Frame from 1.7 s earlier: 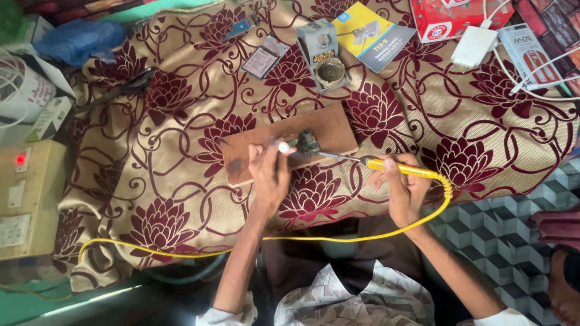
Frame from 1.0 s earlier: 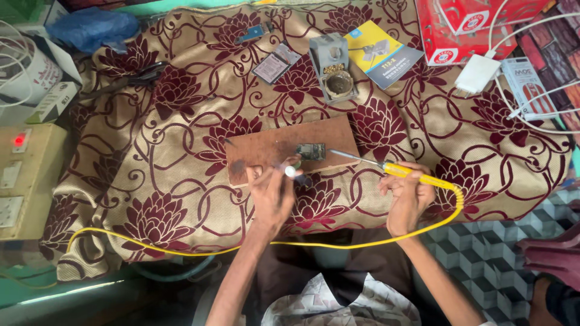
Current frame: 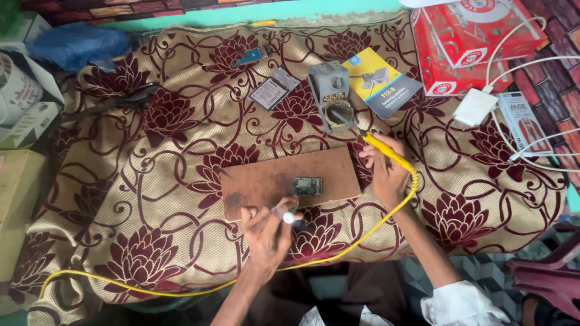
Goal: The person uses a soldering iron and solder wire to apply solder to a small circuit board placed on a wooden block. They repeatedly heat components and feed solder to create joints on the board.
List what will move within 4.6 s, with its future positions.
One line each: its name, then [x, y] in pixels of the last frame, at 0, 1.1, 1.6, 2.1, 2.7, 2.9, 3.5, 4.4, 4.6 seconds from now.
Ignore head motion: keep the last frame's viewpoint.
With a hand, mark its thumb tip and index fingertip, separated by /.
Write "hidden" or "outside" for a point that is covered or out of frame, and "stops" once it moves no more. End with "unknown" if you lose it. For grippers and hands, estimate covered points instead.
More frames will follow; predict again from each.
yellow soldering iron: [371, 139] [397, 192] [385, 189] [390, 190] [379, 192] [378, 198] stops
green screwdriver with white cap: [291, 216] [284, 211] [284, 212] [278, 204] [266, 199] stops
left hand: [289, 213]/[290, 204] [278, 216]/[283, 196] [279, 219]/[285, 205] [271, 217]/[277, 202] [264, 208]/[269, 198] stops
right hand: [376, 148]/[377, 136] [426, 194]/[406, 186] [403, 196]/[394, 184] [410, 196]/[398, 183] [394, 195]/[389, 187] [395, 193]/[387, 194] [398, 194]/[388, 195] [400, 188]/[390, 195] [398, 188]/[390, 196]

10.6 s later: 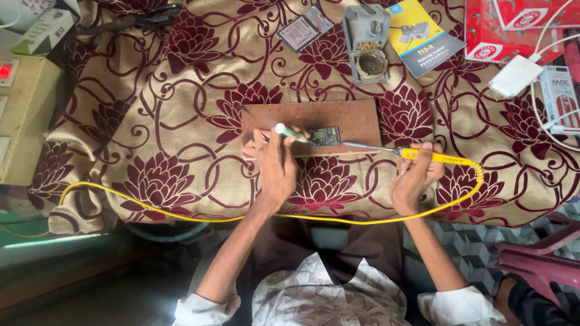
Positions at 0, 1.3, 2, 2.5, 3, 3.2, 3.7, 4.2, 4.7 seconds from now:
yellow soldering iron: [408, 153] [413, 138] [398, 149] [399, 163] [402, 161] [401, 161] [399, 155] [392, 145] [397, 163]
right hand: [427, 144]/[415, 151] [436, 128]/[423, 136] [421, 140]/[407, 146] [423, 152]/[412, 157] [429, 152]/[410, 155] [424, 153]/[409, 155] [422, 149]/[406, 149] [396, 148]/[404, 137] [412, 162]/[409, 154]

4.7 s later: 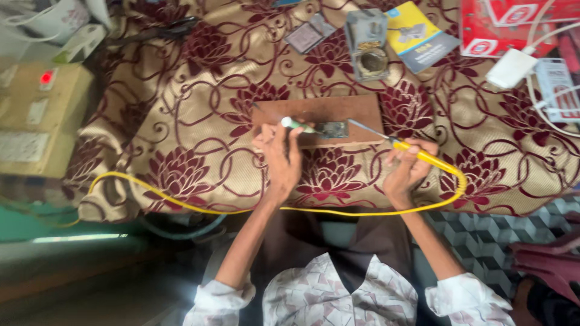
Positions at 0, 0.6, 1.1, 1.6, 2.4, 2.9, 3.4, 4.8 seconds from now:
yellow soldering iron: [401, 146] [392, 142] [386, 138] [375, 106] [377, 106] [383, 115] [415, 119] [400, 126]
right hand: [415, 143]/[412, 138] [403, 141]/[400, 139] [390, 132]/[391, 135] [368, 98]/[375, 109] [369, 104]/[373, 111] [382, 104]/[387, 120] [435, 109]/[421, 118] [409, 115]/[406, 131]

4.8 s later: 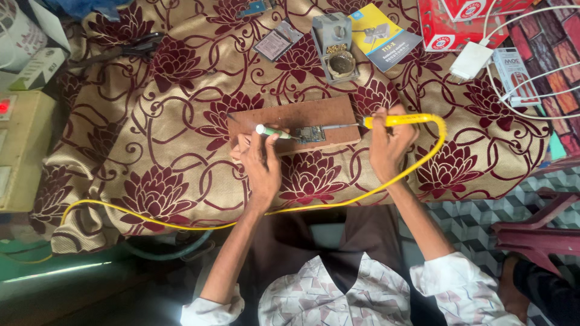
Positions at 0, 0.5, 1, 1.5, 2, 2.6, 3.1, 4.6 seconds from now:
yellow soldering iron: [372, 122] [363, 101] [364, 132] [374, 140] [371, 149] [367, 151] [366, 151] [375, 148]
right hand: [379, 111]/[377, 126] [359, 90]/[364, 100] [373, 124]/[371, 138] [378, 144]/[382, 136] [372, 153]/[376, 144] [376, 155]/[373, 148] [375, 154]/[372, 149] [388, 144]/[380, 143]

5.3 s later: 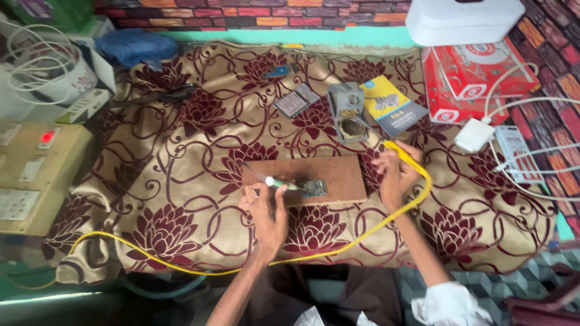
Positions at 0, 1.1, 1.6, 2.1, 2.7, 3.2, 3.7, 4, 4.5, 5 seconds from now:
yellow soldering iron: [391, 146] [399, 160] [387, 201] [379, 200] stops
right hand: [393, 145]/[398, 138] [417, 161]/[402, 154] [409, 201]/[390, 195] [397, 201]/[383, 194] [395, 199]/[381, 193] [398, 200]/[384, 192] [394, 200]/[381, 195] [396, 201]/[384, 197] stops

